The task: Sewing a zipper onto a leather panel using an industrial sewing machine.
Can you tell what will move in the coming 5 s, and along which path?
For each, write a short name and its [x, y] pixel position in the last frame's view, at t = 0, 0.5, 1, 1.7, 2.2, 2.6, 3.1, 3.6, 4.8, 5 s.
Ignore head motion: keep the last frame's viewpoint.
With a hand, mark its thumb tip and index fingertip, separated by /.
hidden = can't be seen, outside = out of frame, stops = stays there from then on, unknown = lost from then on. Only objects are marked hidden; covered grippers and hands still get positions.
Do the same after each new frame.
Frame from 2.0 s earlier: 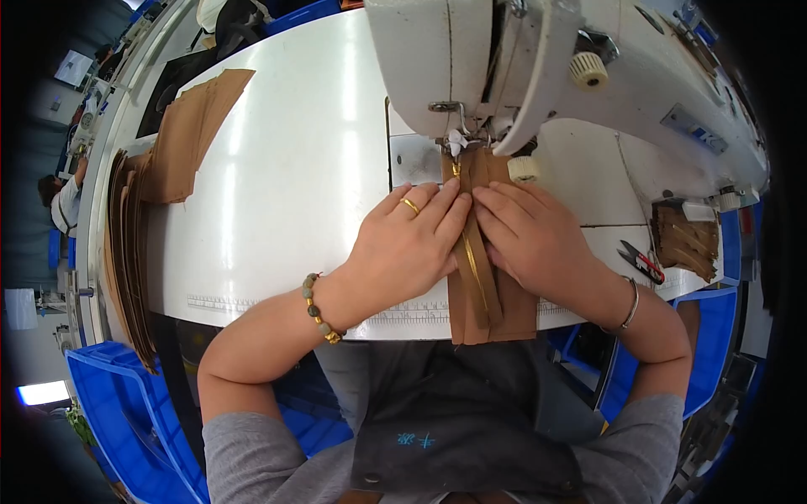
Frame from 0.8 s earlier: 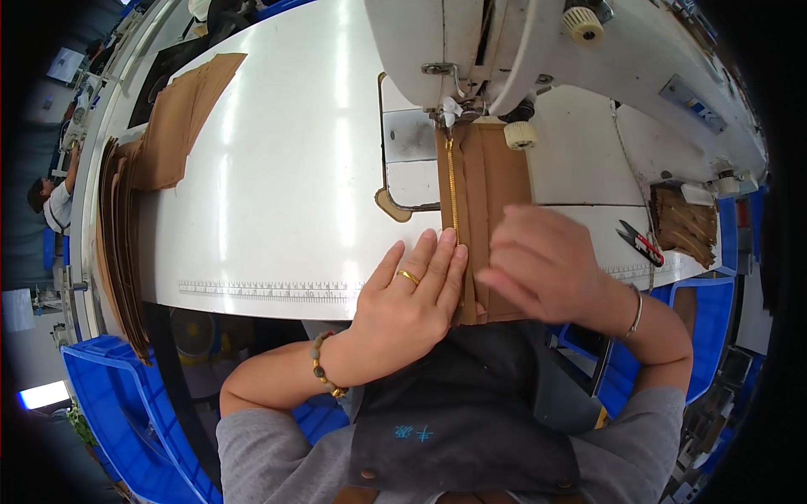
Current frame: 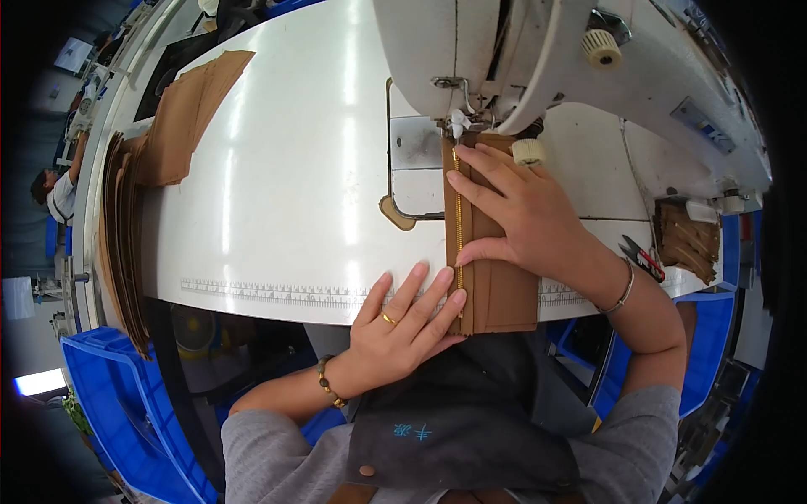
brown strip with gold zipper: [484, 232] [485, 232] [493, 229] [491, 224] [483, 231] hidden hidden hidden [462, 230] [463, 231]
brown leather panel with slot: hidden hidden hidden [113, 246] [239, 269] [439, 289] [432, 304] [431, 296] [418, 242] [418, 242]
right hand: [457, 262]/[458, 176] [461, 263]/[457, 175] [469, 268]/[465, 175] [471, 261]/[467, 169] [461, 266]/[463, 174] [469, 242]/[459, 179] [463, 257]/[461, 181] [465, 264]/[465, 176] stops

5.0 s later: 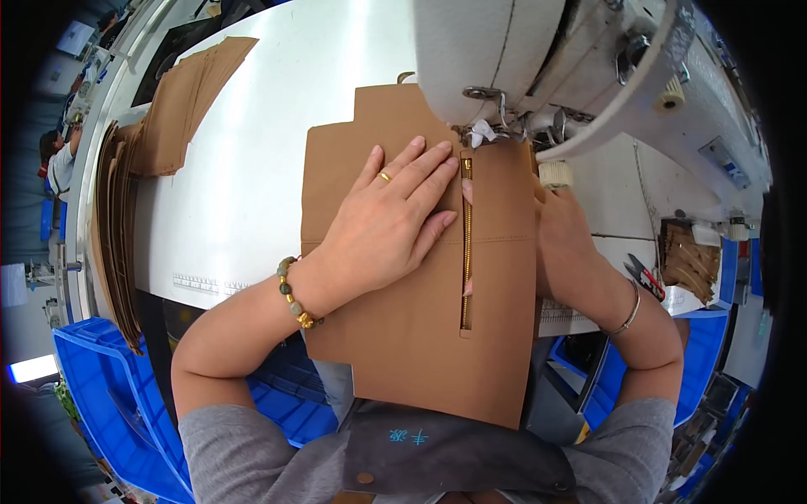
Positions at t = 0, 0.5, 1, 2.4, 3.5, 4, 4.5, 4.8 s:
left hand: [444, 213]/[451, 157] [445, 213]/[454, 160] [449, 208]/[456, 159] [458, 219]/[455, 160] [459, 215]/[456, 154] [457, 214]/[456, 156] [451, 224]/[464, 181] [451, 227]/[467, 185]
right hand: [473, 275]/[467, 182] [476, 267]/[468, 184] [481, 266]/[468, 186] [479, 243]/[479, 172] [476, 235]/[477, 172] [576, 119]/[568, 113] [488, 198]/[498, 178] [483, 203]/[488, 169]

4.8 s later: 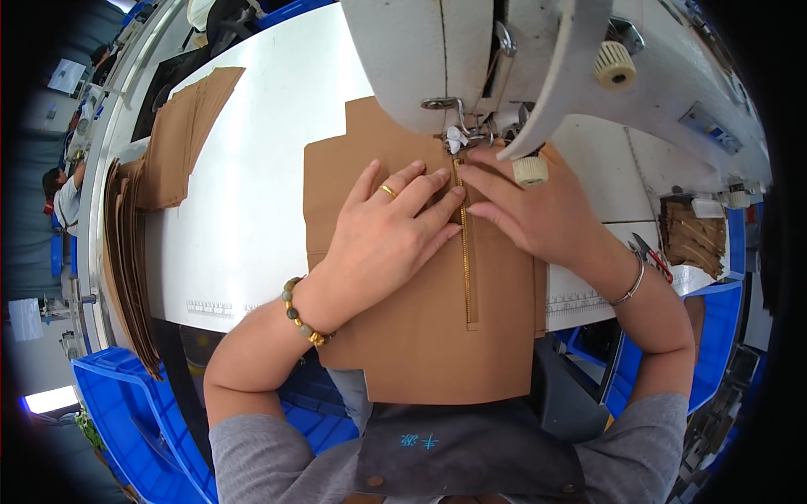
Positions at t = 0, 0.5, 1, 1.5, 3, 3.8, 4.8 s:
brown strip with gold zipper: [469, 242] [468, 242] [466, 232] [467, 224] [475, 209] [468, 218] [468, 217]
brown leather panel with slot: [421, 252] [421, 251] [421, 243] [421, 236] [413, 232] [422, 233] [424, 227]
left hand: [447, 232]/[458, 190] [454, 248]/[457, 190] [452, 235]/[452, 179] [453, 227]/[452, 171] [404, 288]/[417, 287] [430, 352]/[458, 306] [468, 374]/[467, 310]
right hand: [476, 205]/[478, 171] [470, 228]/[467, 183] [470, 221]/[467, 171] [471, 213]/[467, 166] [472, 320]/[469, 307] [485, 340]/[478, 316] [520, 342]/[519, 328]

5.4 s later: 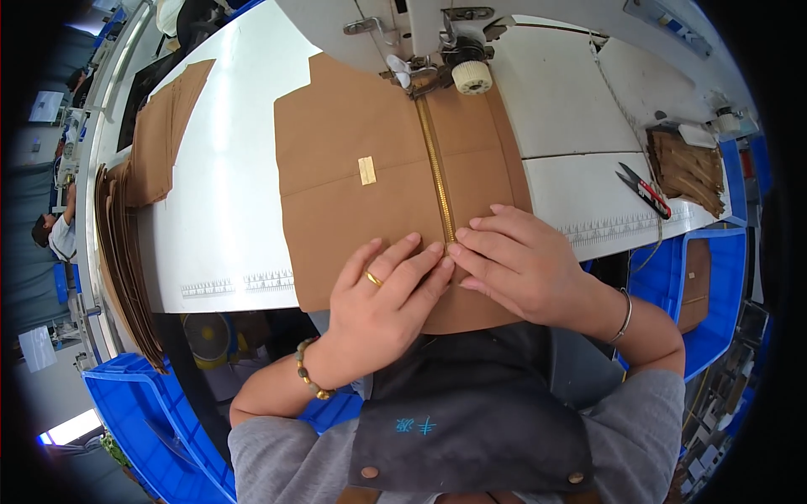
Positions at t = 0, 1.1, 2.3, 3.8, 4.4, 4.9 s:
brown strip with gold zipper: [439, 166] [429, 131] [424, 113] [424, 112] hidden hidden
brown leather panel with slot: [397, 179] [391, 148] [387, 128] [376, 112] [366, 94] [365, 94]
left hand: [435, 291]/[445, 256] [428, 211]/[414, 124] [424, 206]/[425, 150] [432, 213]/[420, 144] [431, 178]/[411, 120] [432, 181]/[412, 115]
right hand: [469, 284]/[458, 250] [463, 251]/[452, 203] [455, 222]/[449, 175] [451, 181]/[443, 144] [451, 140]/[449, 119] [447, 167]/[437, 126]

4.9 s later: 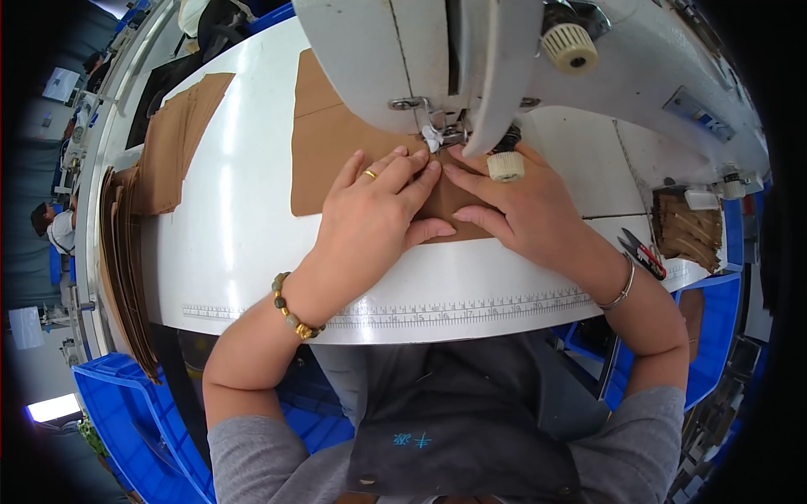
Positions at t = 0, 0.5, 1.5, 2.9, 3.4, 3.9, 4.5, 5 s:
brown strip with gold zipper: hidden hidden hidden [521, 159] [529, 157] [546, 188] [540, 173] [540, 169]
brown leather panel with slot: [387, 139] [382, 134] [377, 133] [508, 166] [508, 157] [525, 157] [520, 176] [519, 174]
left hand: [444, 233]/[431, 166] [446, 224]/[432, 158] [440, 219]/[431, 159] [434, 218]/[430, 183] [441, 195]/[464, 159] [468, 182]/[480, 159] [436, 219]/[466, 177] [430, 221]/[459, 182]

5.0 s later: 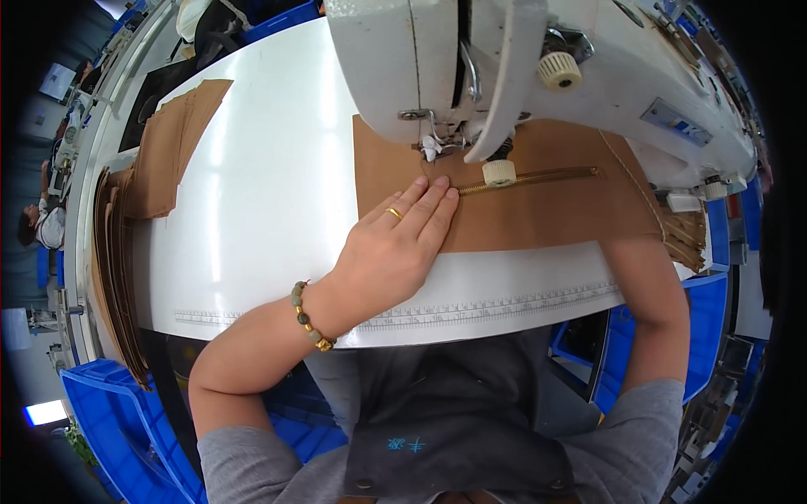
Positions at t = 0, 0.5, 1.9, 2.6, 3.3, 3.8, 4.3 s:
brown strip with gold zipper: [527, 178] [487, 170] [464, 166] [492, 164] [490, 163] [495, 162] [515, 172]
brown leather panel with slot: [507, 183] [466, 163] [463, 171] [468, 161] [465, 160] [471, 154] [504, 156]
left hand: [422, 228]/[451, 190] [396, 215]/[429, 182] [401, 204]/[426, 165] [415, 197]/[430, 163] [423, 201]/[431, 164] [425, 202]/[432, 174] [412, 179]/[415, 166]
right hand: [506, 200]/[510, 176] [490, 261]/[494, 219] [483, 247]/[477, 171] unknown

